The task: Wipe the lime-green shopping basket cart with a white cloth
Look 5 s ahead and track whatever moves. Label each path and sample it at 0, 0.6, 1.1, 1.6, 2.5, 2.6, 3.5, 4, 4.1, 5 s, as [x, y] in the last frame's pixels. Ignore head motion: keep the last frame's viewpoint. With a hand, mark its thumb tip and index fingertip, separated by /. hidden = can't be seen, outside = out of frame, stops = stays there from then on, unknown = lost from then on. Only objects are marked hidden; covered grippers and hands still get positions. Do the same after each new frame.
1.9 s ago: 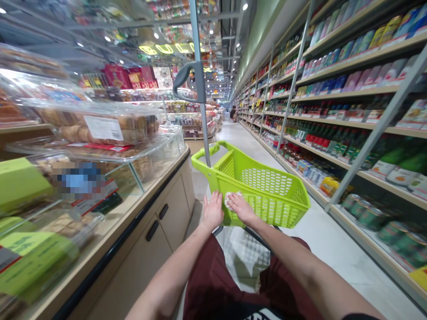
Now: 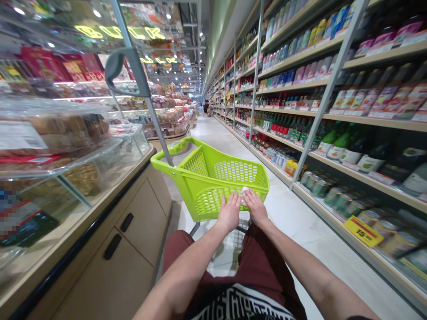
white cloth: [246, 195] [252, 204] [236, 201] [225, 198] [209, 197] [202, 191] [178, 189] [180, 192] [176, 184] [221, 181]
left hand: [236, 213]/[241, 197] [238, 213]/[242, 196] [224, 210]/[227, 194] [215, 205]/[217, 191] [196, 206]/[196, 190] [193, 205]/[194, 189] [173, 204]/[170, 187] [174, 199]/[170, 183] [174, 198]/[170, 181] [188, 186]/[192, 172]
right hand: [248, 204]/[242, 196] [256, 211]/[249, 203] [240, 206]/[234, 200] [231, 203]/[222, 198] [212, 201]/[205, 198] [208, 197]/[200, 193] [181, 194]/[174, 190] [182, 196]/[176, 193] [181, 190]/[173, 186] [224, 185]/[219, 179]

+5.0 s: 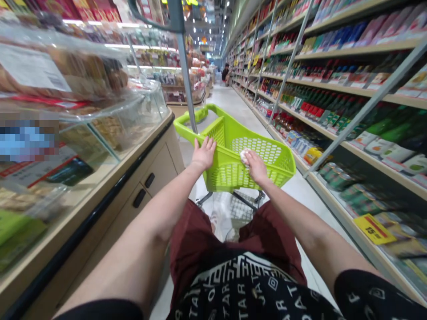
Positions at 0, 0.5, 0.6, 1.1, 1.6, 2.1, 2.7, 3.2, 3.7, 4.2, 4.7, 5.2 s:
white cloth: [245, 157] [264, 160] [269, 162] [259, 163] [264, 164] [231, 149] [192, 116] [183, 128] [190, 138] [199, 147] [202, 155] [207, 157]
left hand: [211, 157]/[217, 142] [216, 158]/[217, 141] [215, 158]/[218, 142] [212, 158]/[217, 144] [212, 160]/[217, 145] [213, 161]/[216, 142] [193, 152]/[190, 132] [183, 144]/[176, 121] [185, 157]/[180, 134] [188, 176]/[189, 156] [192, 177]/[195, 158] [196, 174]/[198, 156]
right hand: [248, 162]/[243, 155] [266, 167]/[264, 160] [272, 169]/[269, 162] [265, 170]/[261, 162] [267, 168]/[263, 161] [237, 155]/[231, 148] [199, 122]/[188, 108] [192, 134]/[181, 130] [197, 147]/[188, 142] [205, 162]/[196, 155] [207, 168]/[199, 160] [212, 167]/[204, 160]

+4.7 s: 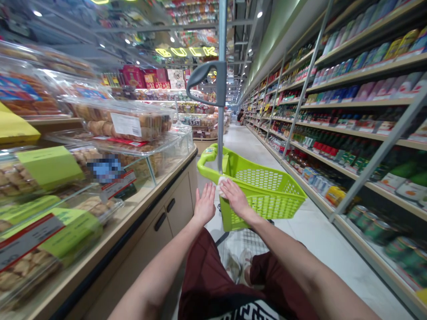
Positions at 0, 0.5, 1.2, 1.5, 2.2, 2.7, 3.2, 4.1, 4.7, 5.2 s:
white cloth: [222, 185] [225, 187] [239, 181] [262, 187] [263, 193] [276, 197] [287, 199] [296, 211] [279, 198] [269, 196]
left hand: [211, 205]/[215, 188] [215, 203]/[218, 186] [228, 198]/[233, 182] [232, 198]/[238, 181] [251, 208]/[257, 197] [266, 212]/[270, 199] [273, 213]/[278, 199] [281, 217]/[284, 203] [266, 208]/[271, 196] [256, 207]/[261, 195]
right hand: [225, 197]/[219, 190] [229, 197]/[223, 190] [244, 190]/[238, 183] [264, 194]/[259, 186] [267, 203]/[261, 196] [278, 207]/[273, 199] [290, 208]/[285, 200] [297, 214]/[293, 207] [282, 206]/[277, 198] [271, 205]/[266, 196]

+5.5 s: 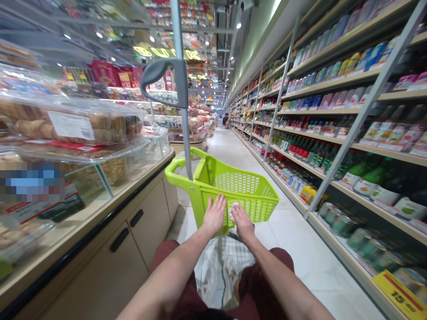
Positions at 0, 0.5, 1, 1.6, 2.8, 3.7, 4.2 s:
lime-green shopping basket cart: [223, 190] [223, 192] [222, 193] hidden [218, 195] [211, 189] [204, 189]
white cloth: [234, 211] [221, 205] [208, 205] [195, 208] [210, 171] [209, 178] [214, 177]
left hand: [221, 214]/[226, 200] [208, 212]/[214, 197] [193, 218]/[199, 198] unknown
right hand: [236, 215]/[231, 208] [222, 212]/[217, 205] [210, 212]/[204, 206] [198, 214]/[191, 207] [217, 176]/[211, 166] [215, 183]/[206, 176] [220, 182]/[211, 176]

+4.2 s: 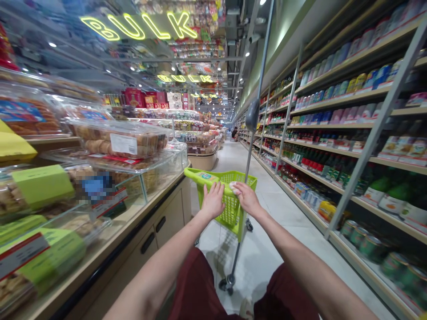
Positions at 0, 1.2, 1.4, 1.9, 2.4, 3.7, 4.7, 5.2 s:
lime-green shopping basket cart: [225, 198] [229, 199] [230, 198] [230, 198] [230, 198] [230, 200] [234, 200] [234, 200]
white cloth: [234, 188] [247, 186] [234, 185] [228, 184] [230, 182] [212, 183] [245, 186] [254, 188]
left hand: [223, 202]/[223, 185] [216, 201]/[216, 182] [216, 201]/[217, 184] [212, 202]/[214, 185] [227, 199]/[228, 179] [211, 187]/[213, 178] [244, 191]/[248, 183] [251, 194]/[255, 186]
right hand: [239, 192]/[232, 186] [250, 191]/[243, 185] [240, 192]/[232, 185] [234, 190]/[227, 184] [233, 190]/[233, 174] [248, 196]/[247, 185] [263, 194]/[265, 183] [267, 195]/[267, 184]

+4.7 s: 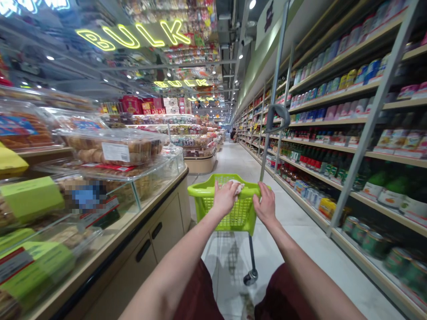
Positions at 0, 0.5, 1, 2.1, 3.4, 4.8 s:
lime-green shopping basket cart: [227, 203] [227, 202] [227, 202] [226, 202] [233, 202] [236, 209]
white cloth: [237, 188] [246, 189] [229, 188] [248, 186] [256, 183] [268, 196]
left hand: [236, 193]/[240, 185] [243, 196]/[247, 187] [227, 195]/[231, 185] [210, 195]/[209, 188] [239, 208]/[238, 194] [248, 219]/[247, 199]
right hand: [255, 195]/[257, 183] [260, 196]/[259, 184] [250, 198]/[247, 187] [250, 193]/[248, 187] [256, 189]/[252, 186] [270, 203]/[263, 197]

